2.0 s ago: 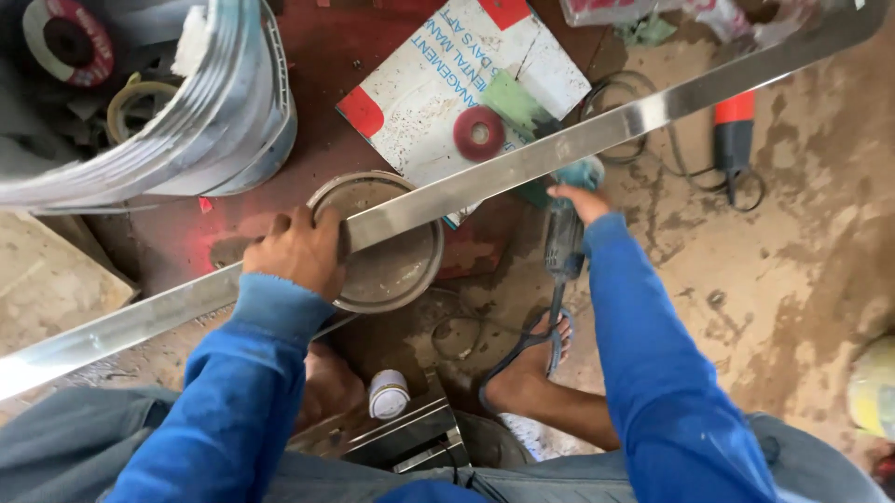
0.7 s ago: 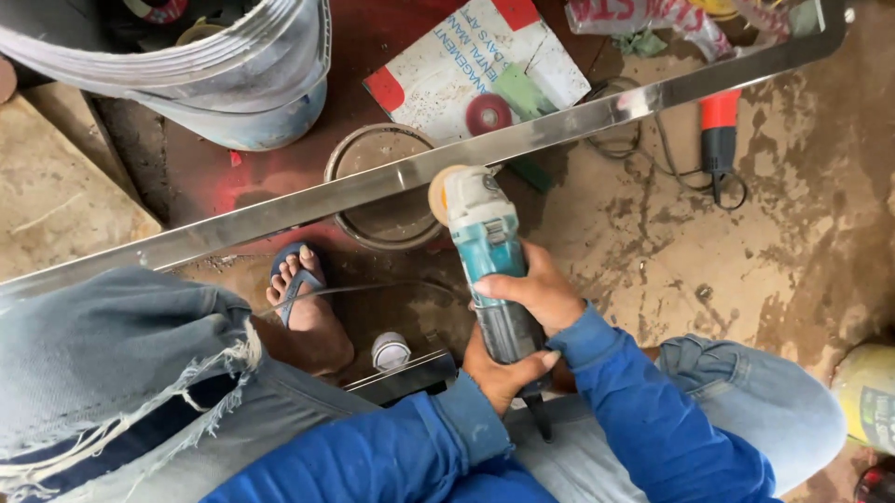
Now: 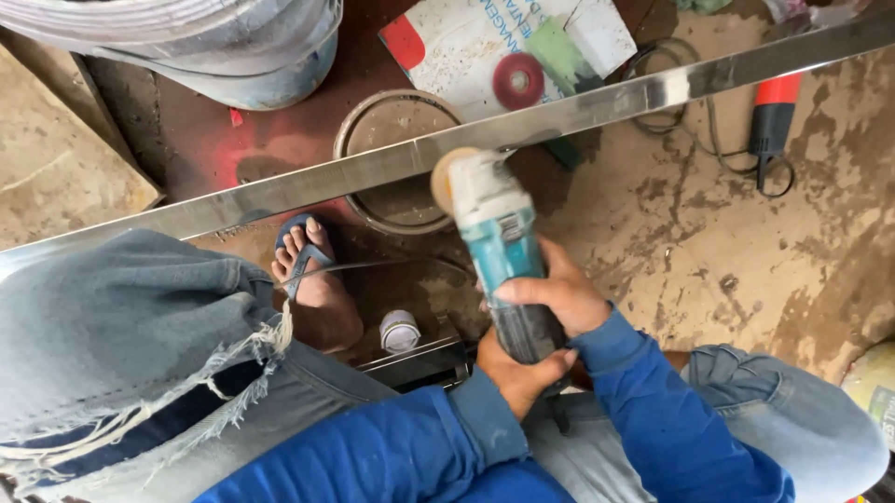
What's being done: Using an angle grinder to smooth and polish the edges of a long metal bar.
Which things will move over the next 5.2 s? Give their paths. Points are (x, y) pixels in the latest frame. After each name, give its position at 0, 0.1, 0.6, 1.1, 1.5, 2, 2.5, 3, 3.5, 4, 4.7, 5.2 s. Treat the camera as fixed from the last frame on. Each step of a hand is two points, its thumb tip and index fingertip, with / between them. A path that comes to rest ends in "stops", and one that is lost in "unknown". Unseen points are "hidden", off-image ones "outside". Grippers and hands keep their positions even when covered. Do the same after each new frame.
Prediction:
teal angle grinder with polishing pad: (503, 254) (531, 241) (513, 255) (530, 249) (500, 251) (547, 240) (527, 251) (490, 259) (492, 256) (517, 245) (528, 244) (519, 248)
left hand: (576, 357)/(544, 330) (588, 350)/(559, 316) (578, 356)/(549, 326) (592, 350)/(559, 321) (570, 336)/(539, 316) (580, 334)/(562, 299) (569, 342)/(549, 312) (549, 340)/(536, 316) (548, 337)/(533, 315) (577, 336)/(547, 315) (566, 334)/(547, 310) (564, 332)/(548, 311)
right hand: (474, 311)/(482, 262) (491, 280)/(504, 251) (486, 298)/(492, 264) (497, 281)/(510, 259) (473, 292)/(483, 254) (541, 270)/(510, 248) (510, 278)/(503, 265) (477, 293)/(476, 267) (480, 289)/(479, 264) (484, 286)/(495, 256) (518, 270)/(513, 258) (508, 275)/(503, 249)

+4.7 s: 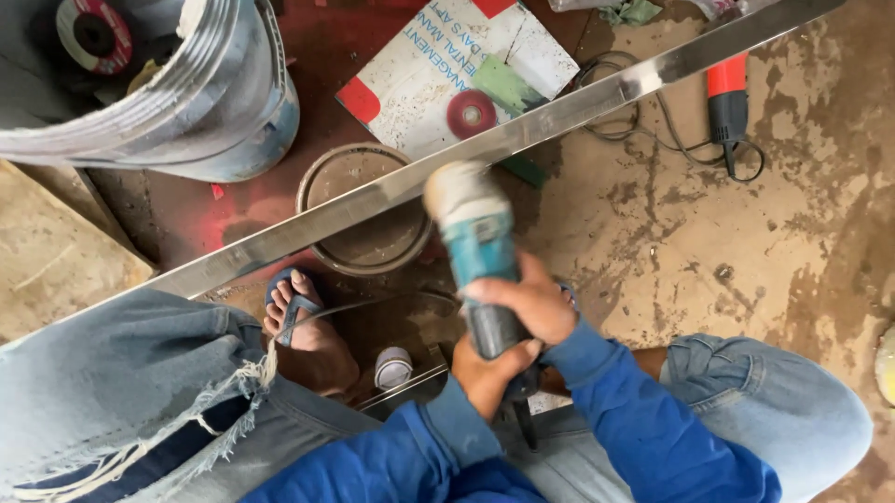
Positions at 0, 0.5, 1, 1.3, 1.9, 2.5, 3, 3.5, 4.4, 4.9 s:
teal angle grinder with polishing pad: (481, 264) (474, 269) (452, 279) (496, 256) (454, 277) (447, 278) (456, 273) (473, 267) (495, 260) (511, 256)
left hand: (533, 346)/(517, 325) (532, 344)/(518, 326) (521, 339)/(505, 325) (539, 340)/(527, 310) (516, 348)/(500, 321) (518, 345)/(504, 323) (519, 346)/(506, 323) (531, 348)/(518, 321) (562, 336)/(535, 322) (577, 334)/(548, 321)
right hand: (467, 290)/(466, 279) (459, 296)/(457, 272) (438, 306)/(435, 285) (476, 275)/(470, 267) (436, 303)/(435, 281) (430, 307)/(430, 284) (439, 299)/(438, 281) (455, 294)/(452, 279) (467, 296)/(478, 271) (478, 292)/(491, 265)

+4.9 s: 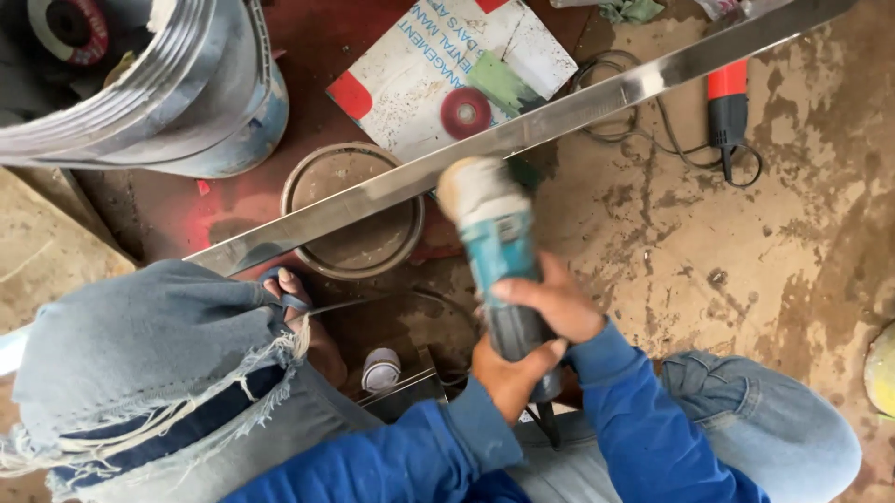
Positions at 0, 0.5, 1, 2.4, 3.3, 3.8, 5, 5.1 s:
teal angle grinder with polishing pad: (501, 263) (508, 252) (516, 248) (440, 278) (524, 247) (498, 260) (426, 287) (429, 290)
left hand: (565, 343)/(537, 328) (560, 338)/(543, 317) (571, 332)/(545, 316) (506, 354)/(496, 340) (571, 328)/(547, 312) (539, 343)/(529, 317) (505, 353)/(488, 342) (508, 355)/(492, 345)
right hand: (464, 302)/(479, 272) (502, 275)/(497, 257) (471, 269)/(493, 257) (430, 306)/(428, 275) (485, 248)/(504, 246) (489, 282)/(469, 265) (386, 329)/(396, 298) (393, 335)/(401, 303)

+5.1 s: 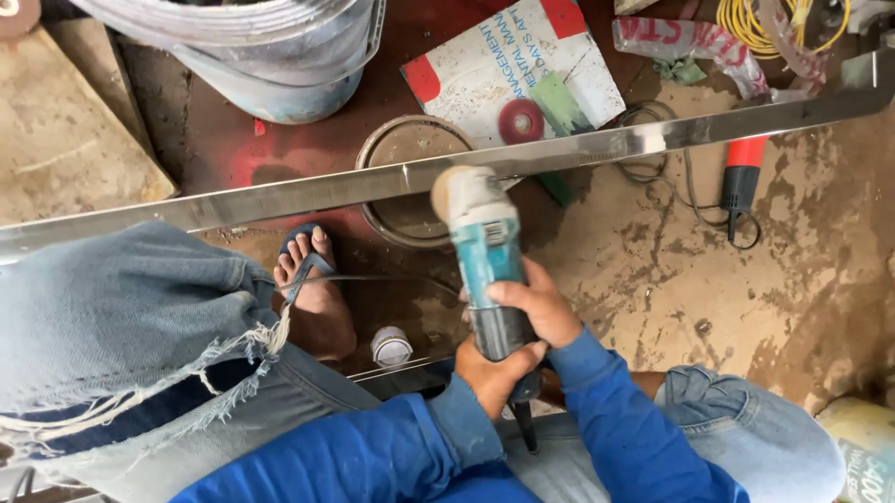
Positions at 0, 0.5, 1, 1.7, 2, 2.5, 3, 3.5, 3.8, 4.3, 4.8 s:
teal angle grinder with polishing pad: (488, 270) (477, 270) (484, 269) (515, 263) (536, 256) (530, 258) (511, 258) (541, 257) (521, 258) (497, 262) (503, 265)
left hand: (546, 347)/(523, 337) (536, 341)/(513, 331) (538, 342)/(524, 331) (560, 345)/(544, 326) (577, 332)/(552, 319) (568, 333)/(546, 321) (563, 339)/(539, 330) (575, 338)/(552, 327) (566, 342)/(540, 329) (548, 340)/(532, 323) (559, 338)/(536, 329)
right hand: (464, 300)/(469, 274) (461, 299)/(462, 268) (490, 289)/(472, 268) (521, 282)/(500, 264) (513, 266)/(515, 250) (508, 259)/(510, 252) (484, 280)/(489, 253) (510, 262)/(517, 255) (493, 273)/(500, 247) (496, 280)/(484, 255) (488, 285)/(494, 251)

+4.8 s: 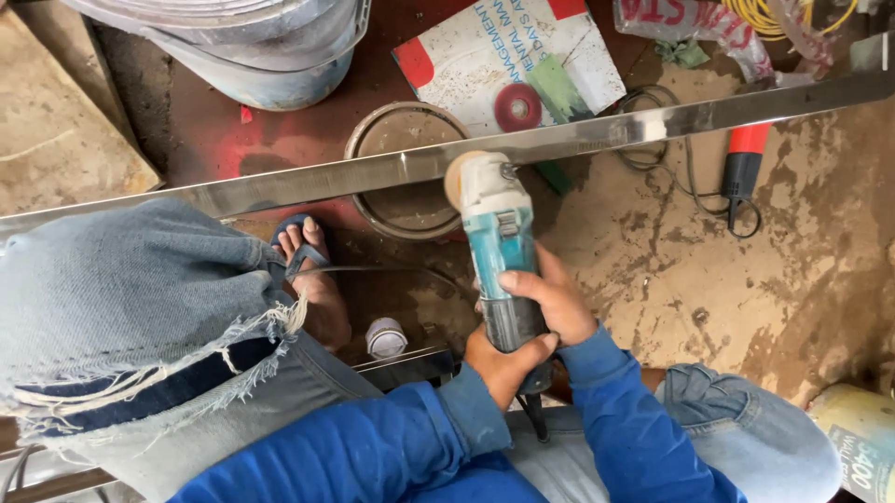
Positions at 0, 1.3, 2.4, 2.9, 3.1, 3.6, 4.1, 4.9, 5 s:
teal angle grinder with polishing pad: (501, 258) (556, 262) (529, 261) (521, 258) (595, 240) (544, 257) (515, 261) (482, 259) (515, 257)
left hand: (558, 333)/(534, 323) (587, 366)/(575, 342) (583, 348)/(555, 329) (571, 351)/(549, 335) (620, 342)/(598, 308) (581, 353)/(566, 331) (556, 350)/(535, 324) (538, 348)/(520, 335) (552, 348)/(532, 324)
right hand: (485, 281)/(491, 245) (552, 280)/(537, 265) (536, 281)/(527, 259) (534, 273)/(518, 246) (599, 256)/(578, 239) (544, 273)/(537, 251) (511, 279)/(506, 260) (488, 275)/(477, 254) (511, 270)/(499, 254)

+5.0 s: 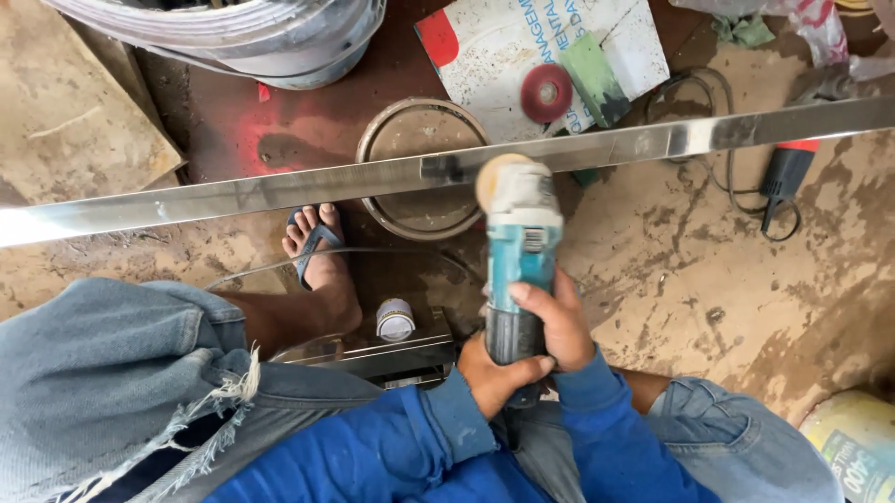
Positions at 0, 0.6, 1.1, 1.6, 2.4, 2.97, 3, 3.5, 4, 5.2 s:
teal angle grinder with polishing pad: (520, 268) (515, 274) (512, 271) (512, 274) (503, 267) (478, 278) (485, 271) (484, 269) (574, 263) (484, 275)
left hand: (546, 361)/(531, 330) (544, 368)/(531, 337) (543, 366)/(529, 339) (542, 368)/(529, 344) (537, 367)/(521, 344) (521, 365)/(510, 345) (523, 365)/(512, 347) (527, 360)/(504, 341) (580, 359)/(553, 336) (527, 369)/(516, 341)
right hand: (513, 287)/(504, 264) (504, 300)/(493, 278) (503, 298)/(503, 265) (501, 301)/(497, 276) (496, 298)/(493, 271) (483, 302)/(480, 268) (488, 301)/(486, 268) (476, 296)/(485, 267) (553, 267)/(561, 256) (478, 306)/(473, 280)

